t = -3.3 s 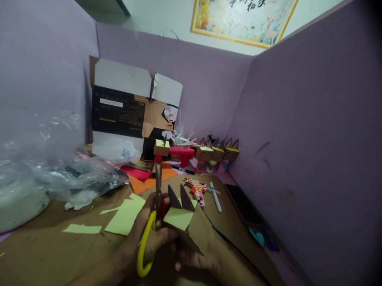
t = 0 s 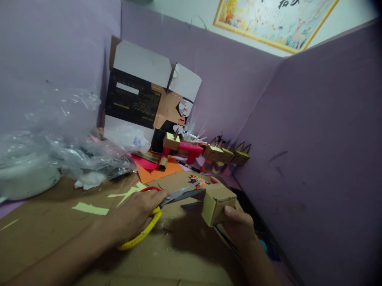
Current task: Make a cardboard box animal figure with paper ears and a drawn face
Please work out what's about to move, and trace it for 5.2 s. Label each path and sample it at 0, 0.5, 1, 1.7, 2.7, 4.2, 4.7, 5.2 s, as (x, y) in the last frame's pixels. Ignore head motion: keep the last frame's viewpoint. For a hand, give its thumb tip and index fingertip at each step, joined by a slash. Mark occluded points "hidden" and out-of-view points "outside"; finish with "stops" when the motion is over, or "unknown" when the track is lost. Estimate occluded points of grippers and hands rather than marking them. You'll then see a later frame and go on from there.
scissors with red and yellow handles: (160, 205) (159, 205) (142, 190) (129, 189) stops
small cardboard box head with pointed ears: (217, 204) (218, 205) (211, 198) (191, 197) (178, 219) (175, 203) stops
left hand: (155, 207)/(169, 204) (156, 207)/(165, 209) (148, 192)/(148, 192) (162, 191)/(157, 175) (173, 219)/(174, 206) (178, 212)/(174, 191) stops
right hand: (226, 207)/(215, 179) (227, 208)/(215, 178) (221, 201)/(215, 179) (199, 213)/(197, 189) (197, 205)/(193, 189) (236, 189)/(234, 187) (222, 190)/(220, 188) (239, 189)/(238, 188)

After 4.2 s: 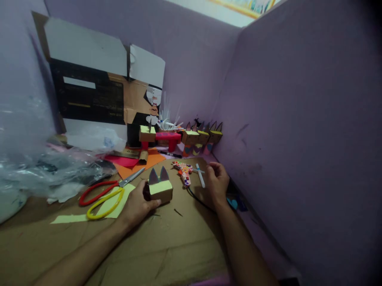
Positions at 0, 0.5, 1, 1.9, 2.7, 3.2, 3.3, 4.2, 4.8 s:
small cardboard box head with pointed ears: (160, 191) (161, 188) (161, 189) (127, 168) (164, 192) stops
white marker with blue band: (201, 176) (201, 176) (201, 176) (201, 176) (201, 176) (199, 172) (200, 173) (195, 199) (200, 196)
white marker cap: (198, 166) (198, 166) (198, 166) (198, 166) (198, 166) (197, 165) (198, 165) (178, 190) hidden
left hand: (161, 198)/(156, 181) (161, 196)/(156, 179) (161, 197)/(156, 179) (137, 176)/(126, 170) (160, 201)/(159, 181) (160, 200)/(159, 183) (160, 201)/(159, 183) (146, 193)/(139, 167) unknown
right hand: (210, 166)/(209, 164) (198, 169)/(198, 168) (212, 165)/(212, 164) (232, 162)/(237, 161) (209, 144)/(207, 145) (200, 180)/(202, 181) (201, 180)/(202, 181) (206, 208)/(206, 211) unknown

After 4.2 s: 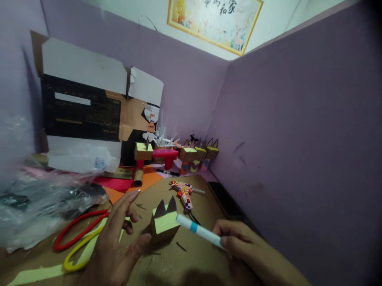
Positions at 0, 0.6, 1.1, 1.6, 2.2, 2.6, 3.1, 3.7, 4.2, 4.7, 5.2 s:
small cardboard box head with pointed ears: (165, 225) (165, 225) (165, 225) (168, 228) (174, 232) stops
white marker with blue band: (206, 234) (211, 229) (215, 225) (212, 187) (203, 208) (199, 210) (197, 210) (193, 214) (196, 210) stops
white marker cap: (184, 221) hidden hidden hidden (138, 215) stops

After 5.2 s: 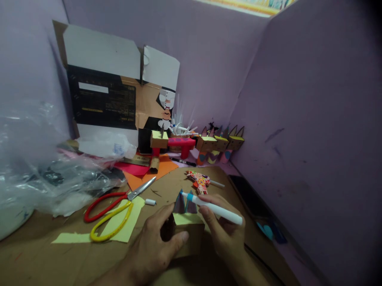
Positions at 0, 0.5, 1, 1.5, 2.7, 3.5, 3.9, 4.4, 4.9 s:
white marker with blue band: (213, 207) (210, 212) (209, 215) (208, 215) (217, 206) (216, 205) (221, 207) (213, 212) (214, 210)
right hand: (201, 207)/(199, 200) (199, 211)/(196, 206) (197, 213)/(193, 210) (197, 213)/(193, 210) (205, 204)/(203, 197) (204, 204)/(203, 197) (208, 205)/(206, 197) (202, 211)/(198, 205) (201, 208)/(199, 202)

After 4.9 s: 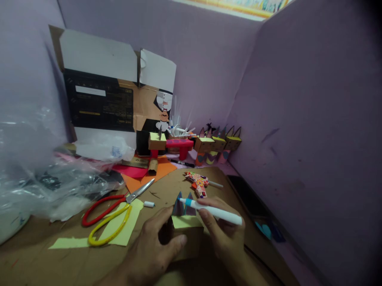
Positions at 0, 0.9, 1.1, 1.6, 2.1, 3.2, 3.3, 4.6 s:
small cardboard box head with pointed ears: (187, 230) (183, 229) (181, 233) (181, 238) (179, 234) stops
white marker with blue band: (211, 211) (229, 203) (234, 202) (225, 201) (226, 205) (222, 209) (219, 210) (224, 215)
left hand: (183, 236)/(187, 206) (183, 231)/(182, 203) (179, 237)/(182, 203) (181, 248)/(185, 206) (179, 244)/(189, 216) stops
right hand: (199, 209)/(196, 203) (219, 199)/(216, 195) (224, 197)/(221, 194) (217, 197)/(213, 191) (218, 202)/(213, 196) (211, 209)/(207, 203) (209, 209)/(205, 203) (213, 211)/(208, 211)

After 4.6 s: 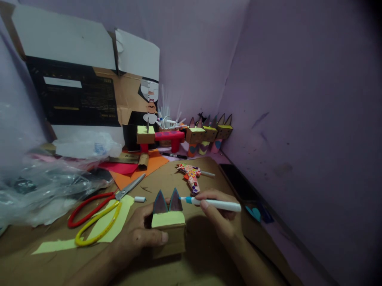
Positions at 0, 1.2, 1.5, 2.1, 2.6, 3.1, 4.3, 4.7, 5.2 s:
right hand: (201, 201)/(195, 201) (205, 201)/(199, 204) (204, 202)/(197, 205) (203, 204)/(197, 209) (204, 202)/(198, 205) (203, 197)/(197, 197) (204, 200)/(197, 201) (205, 200)/(198, 202) (204, 201)/(198, 205)

